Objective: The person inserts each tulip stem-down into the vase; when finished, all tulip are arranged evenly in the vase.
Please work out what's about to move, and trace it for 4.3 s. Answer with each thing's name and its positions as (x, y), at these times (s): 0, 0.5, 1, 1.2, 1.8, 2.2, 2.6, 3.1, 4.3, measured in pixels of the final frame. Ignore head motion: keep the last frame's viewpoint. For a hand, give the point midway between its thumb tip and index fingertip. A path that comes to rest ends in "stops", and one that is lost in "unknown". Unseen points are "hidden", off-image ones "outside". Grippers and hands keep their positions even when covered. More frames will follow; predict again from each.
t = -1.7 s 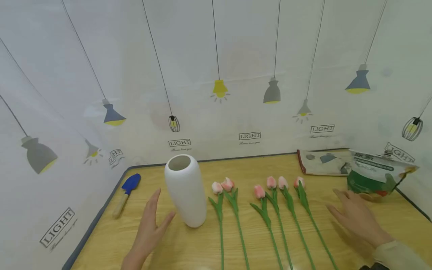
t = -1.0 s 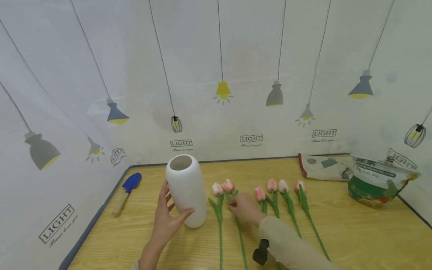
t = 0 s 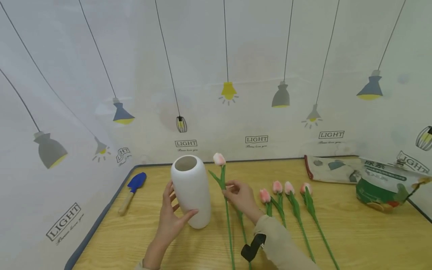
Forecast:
pale pink tulip: (223, 188) (235, 131) (243, 102) (215, 124) (184, 147) (183, 149) (180, 154) stops
pink tulip: (241, 218) (241, 218) (241, 218) (241, 218) (241, 218) (241, 218) (241, 218) (241, 218) (238, 203)
right hand: (224, 185) (234, 133) (239, 106) (216, 124) (191, 158) (192, 162) (197, 157) (232, 181) (236, 195)

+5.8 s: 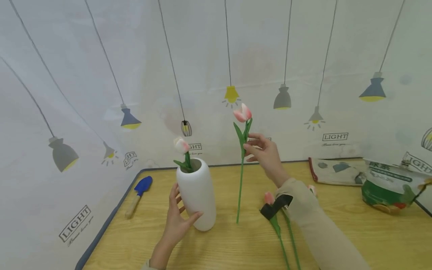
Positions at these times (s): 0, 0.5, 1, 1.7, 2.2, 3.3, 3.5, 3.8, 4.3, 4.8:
pink tulip: (243, 146) (236, 117) (238, 90) (202, 139) (195, 149) stops
deep pink tulip: (276, 226) (276, 226) (276, 226) (276, 226) (276, 226) (276, 226) (276, 226) (276, 224) (275, 219) (276, 207)
right hand: (244, 139) (239, 112) (242, 86) (206, 137) (200, 159) (264, 193) (273, 212) (275, 219) (273, 215) (272, 203)

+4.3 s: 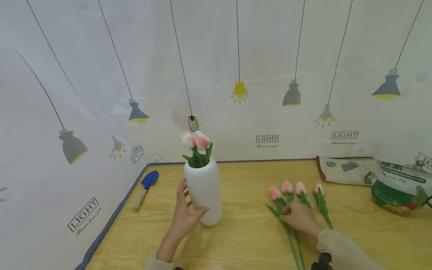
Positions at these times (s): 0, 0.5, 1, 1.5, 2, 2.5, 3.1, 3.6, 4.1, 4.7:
deep pink tulip: (282, 217) (282, 205) (264, 173) (241, 149) (233, 91) (220, 106) (201, 147) (195, 156) stops
pink tulip: (289, 195) (289, 195) (289, 195) (289, 195) (289, 195) (289, 195) (289, 195) (289, 195) (289, 195) (290, 207)
right hand: (279, 213) (278, 201) (263, 172) (240, 146) (234, 92) (222, 109) (203, 153) (206, 161) (248, 167) (288, 204)

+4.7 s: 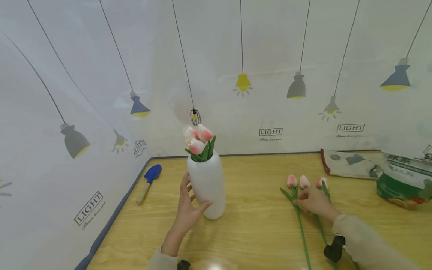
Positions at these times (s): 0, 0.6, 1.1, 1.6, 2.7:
pink tulip: (296, 203) (293, 204) (289, 195) (287, 164) (259, 65)
right hand: (292, 199) (290, 202) (285, 190) (282, 160) (252, 71)

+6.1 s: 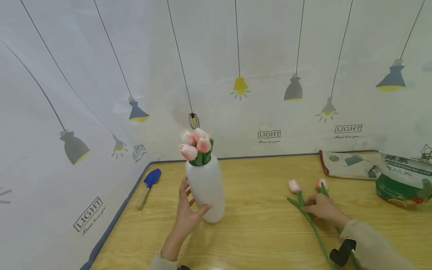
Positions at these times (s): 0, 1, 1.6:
pale pink tulip: (304, 209) (275, 144) (248, 91)
right hand: (299, 204) (272, 142) (248, 92)

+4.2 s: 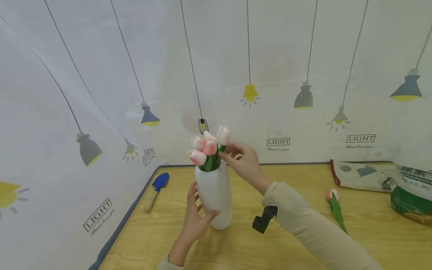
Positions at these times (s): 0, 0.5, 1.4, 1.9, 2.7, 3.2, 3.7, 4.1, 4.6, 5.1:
pink and white tulip: (337, 211) (337, 211) (337, 211) (341, 218) (339, 207) (327, 182) (310, 166) (284, 139) (254, 93) (231, 111)
right hand: (220, 154) (223, 163) (331, 199) (332, 213) (333, 202) (323, 175) (306, 159) (280, 136) (255, 93) (232, 111)

